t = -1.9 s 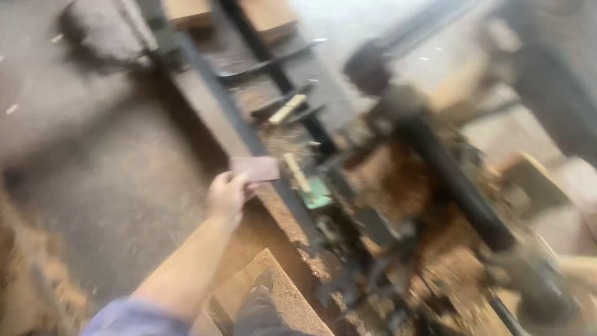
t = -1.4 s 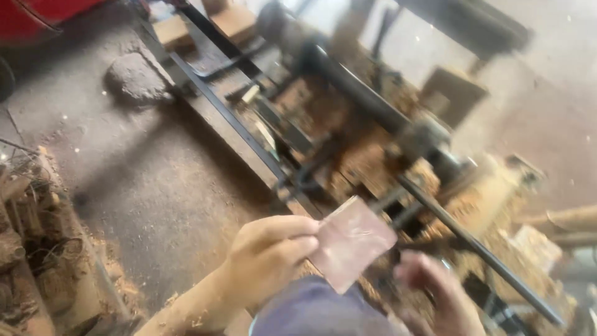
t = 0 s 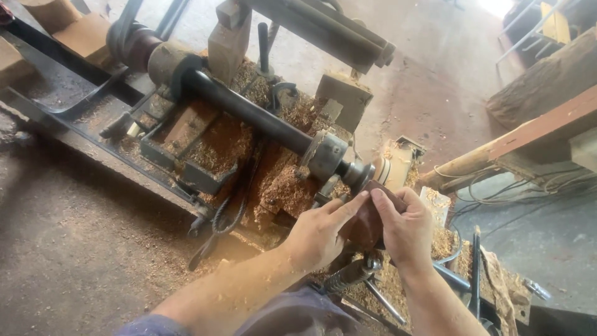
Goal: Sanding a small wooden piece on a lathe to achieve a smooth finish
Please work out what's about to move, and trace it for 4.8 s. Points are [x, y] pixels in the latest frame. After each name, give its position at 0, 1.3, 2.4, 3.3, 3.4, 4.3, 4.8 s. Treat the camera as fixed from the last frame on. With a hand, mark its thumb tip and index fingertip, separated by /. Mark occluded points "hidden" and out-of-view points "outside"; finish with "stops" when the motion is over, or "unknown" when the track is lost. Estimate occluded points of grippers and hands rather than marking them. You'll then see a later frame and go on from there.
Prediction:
reddish-pink sandpaper sheet: [369, 215] [381, 214] [369, 214] [380, 222] [383, 222] [387, 226] [408, 219]
left hand: [334, 228]/[365, 190] [354, 222]/[386, 195] [352, 218]/[370, 189] [360, 221]/[386, 199] [361, 221]/[387, 198] [358, 229]/[377, 200] [338, 280]/[352, 262]
right hand: [373, 193]/[383, 210] [389, 189]/[391, 205] [373, 191]/[382, 208] [386, 192]/[388, 208] [389, 192]/[390, 207] [392, 212]/[385, 211] [418, 212]/[412, 237]

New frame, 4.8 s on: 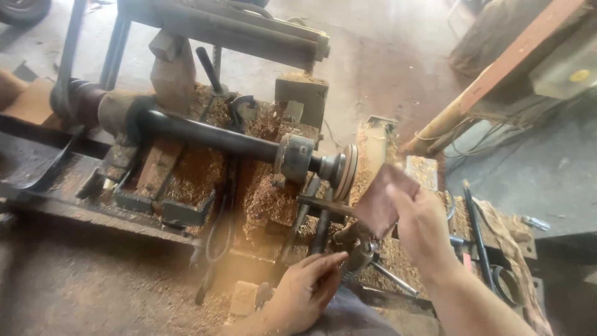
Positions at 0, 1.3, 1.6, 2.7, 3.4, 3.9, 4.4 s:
reddish-pink sandpaper sheet: [384, 199] [378, 182] [383, 171] [429, 216] [373, 185] [375, 178] [375, 174]
left hand: [336, 275]/[345, 254] [334, 303]/[353, 290] [334, 302]/[354, 291] [336, 301]/[340, 287] [329, 315]/[339, 292] [325, 311]/[339, 288] [332, 304]/[350, 285]
right hand: [391, 190]/[392, 215] [383, 174]/[366, 200] [396, 167]/[375, 153] [439, 215]/[432, 208] [369, 199]/[372, 184] [371, 189]/[370, 178] [370, 185]/[371, 170]

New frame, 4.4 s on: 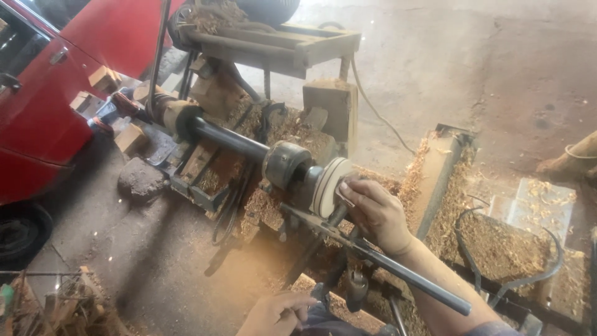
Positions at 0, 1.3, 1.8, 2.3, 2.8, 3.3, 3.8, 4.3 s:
reddish-pink sandpaper sheet: [347, 189] [296, 187] [284, 188] [294, 192] [286, 182] [276, 183] [281, 196] [287, 194]
left hand: [289, 312]/[317, 302] [246, 301]/[271, 300] [242, 309]/[265, 307] [246, 308]/[273, 303] [246, 306]/[271, 302] [239, 302]/[267, 301] [240, 304]/[263, 302] [243, 294]/[267, 298]
right hand: [341, 200]/[340, 184] [294, 189]/[295, 182] [276, 190]/[290, 168] [284, 203]/[299, 186] [273, 187]/[297, 168] [268, 183]/[283, 160] [270, 203]/[287, 184] [279, 207]/[296, 188]

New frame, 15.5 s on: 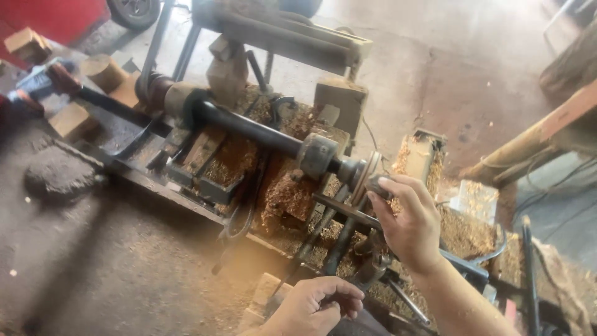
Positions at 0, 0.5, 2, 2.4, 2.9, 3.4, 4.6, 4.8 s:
small brownish wax lump: [380, 185] [357, 193] [338, 198] [340, 189] [336, 192] [344, 195] [403, 261] [447, 326]
left hand: [333, 306]/[360, 300] [313, 276]/[332, 252] [327, 243]/[326, 195] [326, 239]/[326, 195] [323, 242]/[324, 196] [336, 253]/[337, 203] [336, 309]/[358, 271] [331, 326]/[358, 308]
right hand: [370, 197]/[382, 183] [349, 201]/[350, 191] [339, 206]/[339, 197] [345, 198]/[339, 188] [345, 198]/[337, 193] [341, 205]/[342, 193] [395, 275]/[411, 263] [436, 334]/[451, 323]

